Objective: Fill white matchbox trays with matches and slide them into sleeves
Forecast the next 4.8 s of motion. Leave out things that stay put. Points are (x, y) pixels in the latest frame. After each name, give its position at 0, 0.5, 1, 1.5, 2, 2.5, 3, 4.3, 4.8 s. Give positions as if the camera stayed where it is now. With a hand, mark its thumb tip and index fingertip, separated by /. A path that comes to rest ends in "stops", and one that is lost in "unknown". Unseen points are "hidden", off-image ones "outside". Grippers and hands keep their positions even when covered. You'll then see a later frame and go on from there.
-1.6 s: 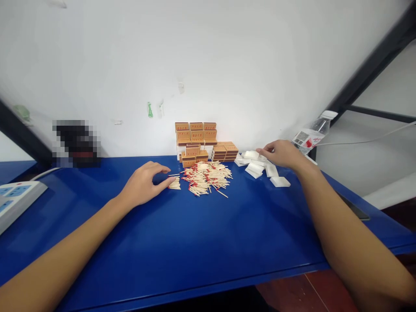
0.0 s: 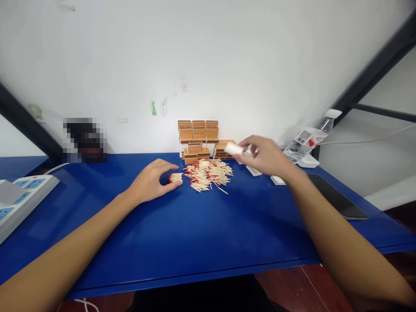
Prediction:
white matchbox tray: (234, 150) (194, 204) (197, 202) (198, 202) (199, 200) (199, 203) (201, 203) (198, 197) (197, 196)
red-tipped match: (222, 190) (222, 191) (222, 193) (200, 199) hidden hidden hidden hidden hidden
red-tipped match: hidden hidden hidden hidden (221, 191) (201, 199) hidden hidden hidden
left hand: (182, 183)/(181, 170) (194, 215)/(192, 196) (194, 210)/(193, 200) (199, 213)/(196, 199) (196, 209)/(196, 197) (195, 209)/(197, 199) (196, 211)/(197, 201) (192, 204)/(193, 195) (191, 202)/(193, 193)
right hand: (236, 157)/(239, 152) (213, 191)/(221, 187) (226, 193)/(229, 194) (206, 201)/(207, 202) (227, 192)/(229, 194) (207, 199)/(209, 201) (205, 200)/(207, 203) (200, 195)/(204, 198) (200, 196)/(203, 197)

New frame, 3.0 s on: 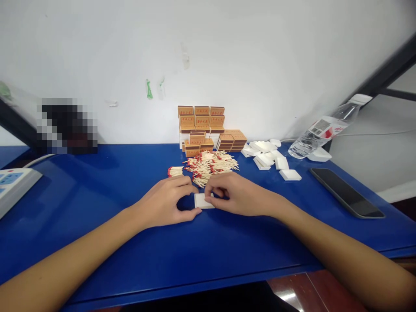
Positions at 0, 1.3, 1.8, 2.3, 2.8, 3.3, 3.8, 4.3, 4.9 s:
white matchbox tray: (204, 201) (200, 194) (199, 192) (198, 193) (198, 192) (198, 193) (199, 192) (200, 196) (200, 198)
left hand: (198, 210)/(200, 198) (194, 202)/(194, 191) (193, 200)/(195, 189) (193, 199)/(193, 190) (192, 199)/(193, 190) (193, 200)/(194, 190) (192, 200)/(192, 190) (193, 203)/(194, 194) (195, 204)/(194, 195)
right hand: (209, 198)/(211, 201) (202, 192)/(207, 195) (203, 193)/(206, 194) (202, 195)/(207, 197) (199, 190)/(203, 192) (202, 193)/(204, 196) (211, 183)/(215, 183) (211, 184)/(215, 188) (204, 195)/(204, 199)

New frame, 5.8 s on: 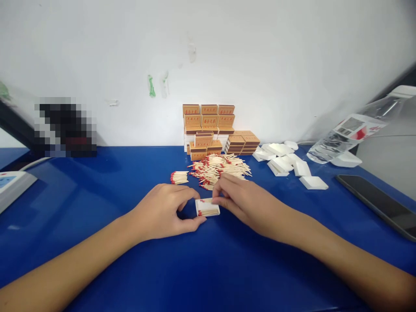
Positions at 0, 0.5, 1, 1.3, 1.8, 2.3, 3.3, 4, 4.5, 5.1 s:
right hand: (216, 198)/(218, 202) (214, 190)/(218, 191) (222, 192)/(228, 196) (228, 182)/(233, 188) (213, 205)/(215, 208) (215, 204)/(215, 209) (226, 196)/(230, 197) (215, 195)/(218, 199) (217, 200)/(217, 203) (217, 186)/(222, 186)

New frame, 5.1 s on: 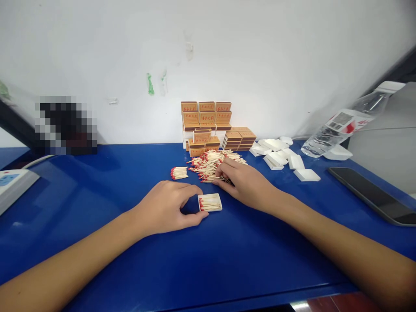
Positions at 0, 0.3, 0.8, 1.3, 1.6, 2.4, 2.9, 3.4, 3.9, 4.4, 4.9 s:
white matchbox tray: (210, 203) (208, 200) (207, 197) (207, 197) (208, 199) (212, 207) (212, 200) (211, 198) (202, 186) (205, 194) (211, 204)
left hand: (203, 211)/(203, 198) (202, 209)/(201, 197) (201, 206)/(199, 195) (202, 205)/(200, 194) (202, 207)/(200, 196) (205, 216)/(203, 203) (205, 210)/(205, 195) (204, 208)/(203, 197) (198, 195)/(193, 186) (199, 202)/(196, 193) (203, 212)/(202, 199)
right hand: (216, 181)/(220, 180) (220, 178)/(225, 178) (214, 195)/(218, 195) (220, 195)/(220, 198) (213, 199)/(215, 200) (216, 190)/(202, 189) (218, 185)/(218, 188) (222, 180)/(217, 181) (224, 169)/(222, 169) (210, 188)/(209, 191) (214, 183)/(216, 184)

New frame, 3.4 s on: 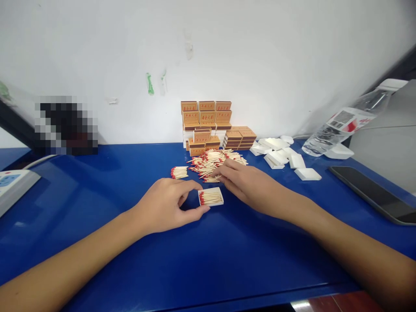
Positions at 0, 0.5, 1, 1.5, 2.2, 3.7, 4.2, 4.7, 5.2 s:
white matchbox tray: (211, 198) (202, 186) (205, 193) (211, 203) (206, 197) stops
left hand: (204, 208)/(203, 197) (198, 194)/(193, 186) (199, 201)/(196, 192) (204, 211)/(202, 198) (200, 205)/(198, 192) (202, 208)/(200, 194) (202, 204)/(201, 192) stops
right hand: (222, 179)/(217, 180) (224, 168)/(222, 169) (209, 188)/(209, 190) (214, 183)/(216, 184) (219, 182)/(224, 185) (215, 196)/(217, 198) (216, 192)/(213, 194) (216, 198)/(215, 200) (218, 193)/(213, 196)

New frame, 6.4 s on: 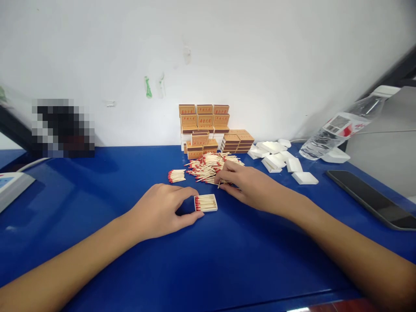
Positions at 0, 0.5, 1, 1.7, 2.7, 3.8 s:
right hand: (224, 184)/(218, 185) (223, 173)/(218, 173) (207, 188)/(210, 189) (230, 187)/(232, 188) (227, 184)/(231, 189) (215, 188)/(219, 190)

